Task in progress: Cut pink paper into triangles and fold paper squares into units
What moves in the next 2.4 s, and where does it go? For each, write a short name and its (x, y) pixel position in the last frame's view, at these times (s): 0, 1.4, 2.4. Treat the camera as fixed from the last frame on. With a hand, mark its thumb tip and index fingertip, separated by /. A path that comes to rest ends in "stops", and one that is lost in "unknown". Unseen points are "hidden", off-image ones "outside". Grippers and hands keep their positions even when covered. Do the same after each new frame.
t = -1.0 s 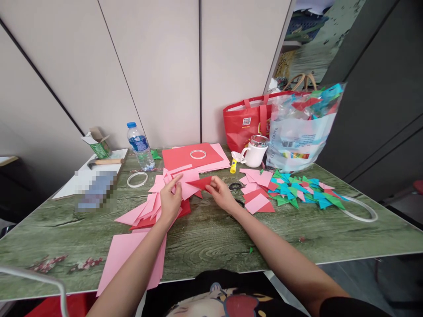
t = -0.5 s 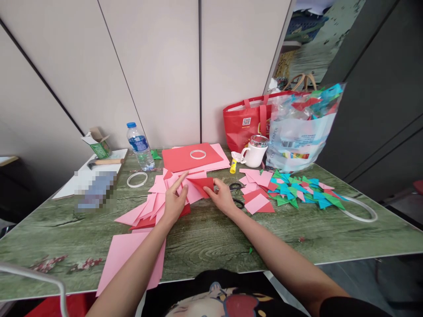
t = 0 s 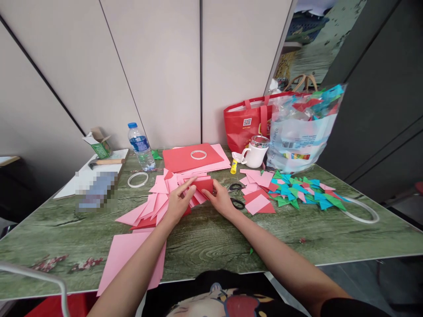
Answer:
stack of pink and red paper squares: (188, 186) (171, 178) (171, 178)
pink paper square: hidden (192, 186) (207, 166)
left hand: (195, 188)/(197, 178) (174, 182)/(173, 172) (173, 183)/(173, 173)
right hand: (203, 191)/(205, 186) (206, 194)/(200, 190) (218, 179)/(216, 178)

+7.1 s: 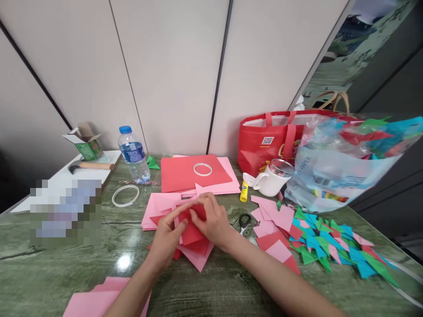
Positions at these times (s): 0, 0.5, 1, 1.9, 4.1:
stack of pink and red paper squares: (190, 220) (166, 202) (168, 204) (185, 204) (185, 210)
red paper square: (198, 246) (198, 246) (191, 230) (188, 208) hidden
left hand: (191, 219)/(192, 202) (165, 209)/(162, 194) (166, 210)/(162, 192) (176, 213)/(179, 195) (180, 213)/(185, 199)
right hand: (194, 210)/(194, 204) (212, 222)/(202, 218) (200, 221)/(197, 223) (198, 210)/(197, 207) (199, 210)/(198, 202)

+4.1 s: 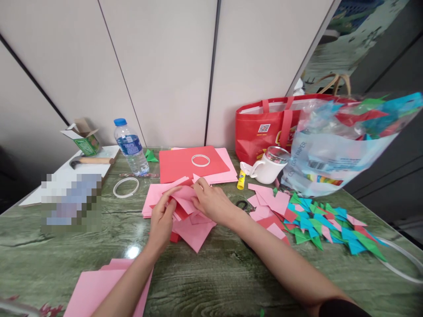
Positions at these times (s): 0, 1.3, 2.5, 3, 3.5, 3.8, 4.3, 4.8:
stack of pink and red paper squares: (180, 197) (155, 192) (174, 195) (164, 192) (172, 194) (177, 193) (166, 192) (161, 191)
pink paper square: hidden (202, 207) (202, 207) (201, 189) (183, 184) (181, 195) hidden hidden
pink paper square: hidden hidden hidden hidden hidden hidden (203, 202) (200, 193)
left hand: (176, 200)/(180, 187) (157, 197)/(151, 185) (174, 199)/(175, 189) (166, 199)/(163, 188) (172, 198)/(168, 186) (173, 199)/(168, 182) (164, 198)/(164, 187) (160, 198)/(158, 186)
right hand: (194, 197)/(194, 190) (212, 204)/(195, 192) (195, 203)/(190, 198) (207, 185)/(203, 183) (194, 191)/(189, 191) (184, 208)/(183, 204) (219, 203)/(205, 194) (215, 189)/(214, 193)

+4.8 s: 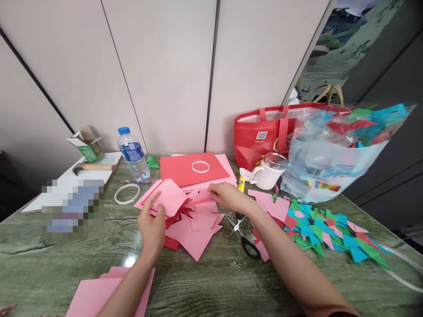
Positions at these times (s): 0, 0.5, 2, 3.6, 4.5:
stack of pink and red paper squares: (163, 197) (176, 200) hidden hidden (173, 203)
pink paper square: (200, 199) (184, 199) hidden hidden hidden
red paper square: hidden hidden hidden (189, 182) (185, 203)
left hand: (161, 204)/(159, 192) (173, 204)/(169, 188) unknown
right hand: (215, 195)/(214, 199) (199, 198)/(196, 195) (200, 192)/(202, 189) (202, 185)/(198, 191) (184, 208)/(184, 204)

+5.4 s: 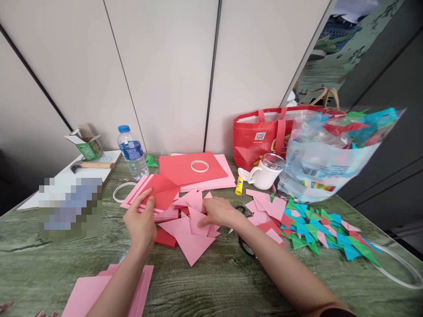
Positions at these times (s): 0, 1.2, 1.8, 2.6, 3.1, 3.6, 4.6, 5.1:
stack of pink and red paper squares: (151, 194) (169, 198) (161, 196) (179, 201) (154, 194) (160, 197) (179, 200) (182, 202)
pink paper square: (198, 220) (184, 201) hidden hidden hidden hidden hidden hidden
pink paper square: hidden hidden (198, 203) (187, 197) hidden hidden hidden hidden
left hand: (153, 197)/(150, 189) (171, 201)/(171, 194) (161, 199)/(159, 191) (180, 204)/(183, 197) (155, 199)/(153, 190) (162, 201)/(161, 193) (178, 204)/(176, 189) (181, 204)/(181, 198)
right hand: (200, 226)/(206, 217) (196, 198)/(195, 196) (212, 201)/(205, 202) (186, 203)/(190, 182) (197, 206)/(192, 190) (199, 205)/(202, 204) (195, 195)/(195, 193) (189, 198)/(190, 188)

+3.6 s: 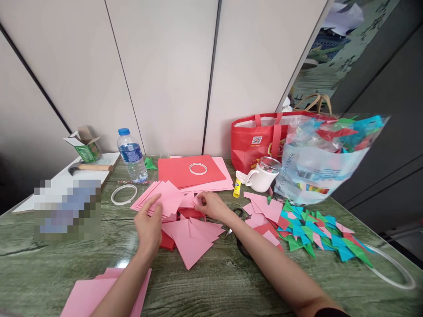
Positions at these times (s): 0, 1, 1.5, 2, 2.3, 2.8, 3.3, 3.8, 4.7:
stack of pink and red paper squares: (159, 199) (178, 202) (180, 205) (160, 199) (150, 196) (149, 195) (159, 198) (183, 208) (151, 196)
pink paper square: (190, 247) (190, 247) (190, 247) (177, 233) (183, 217) (182, 220) (182, 220) (182, 218) (182, 216)
left hand: (161, 203)/(160, 195) (177, 206)/(175, 191) (179, 206)/(179, 200) unknown
right hand: (198, 207)/(200, 207) (194, 197)/(194, 196) (188, 201)/(189, 190) (180, 255)/(178, 222) (184, 229)/(183, 209) (212, 244)/(202, 219) (208, 212)/(206, 217) (194, 200)/(192, 198) (188, 210)/(190, 200)

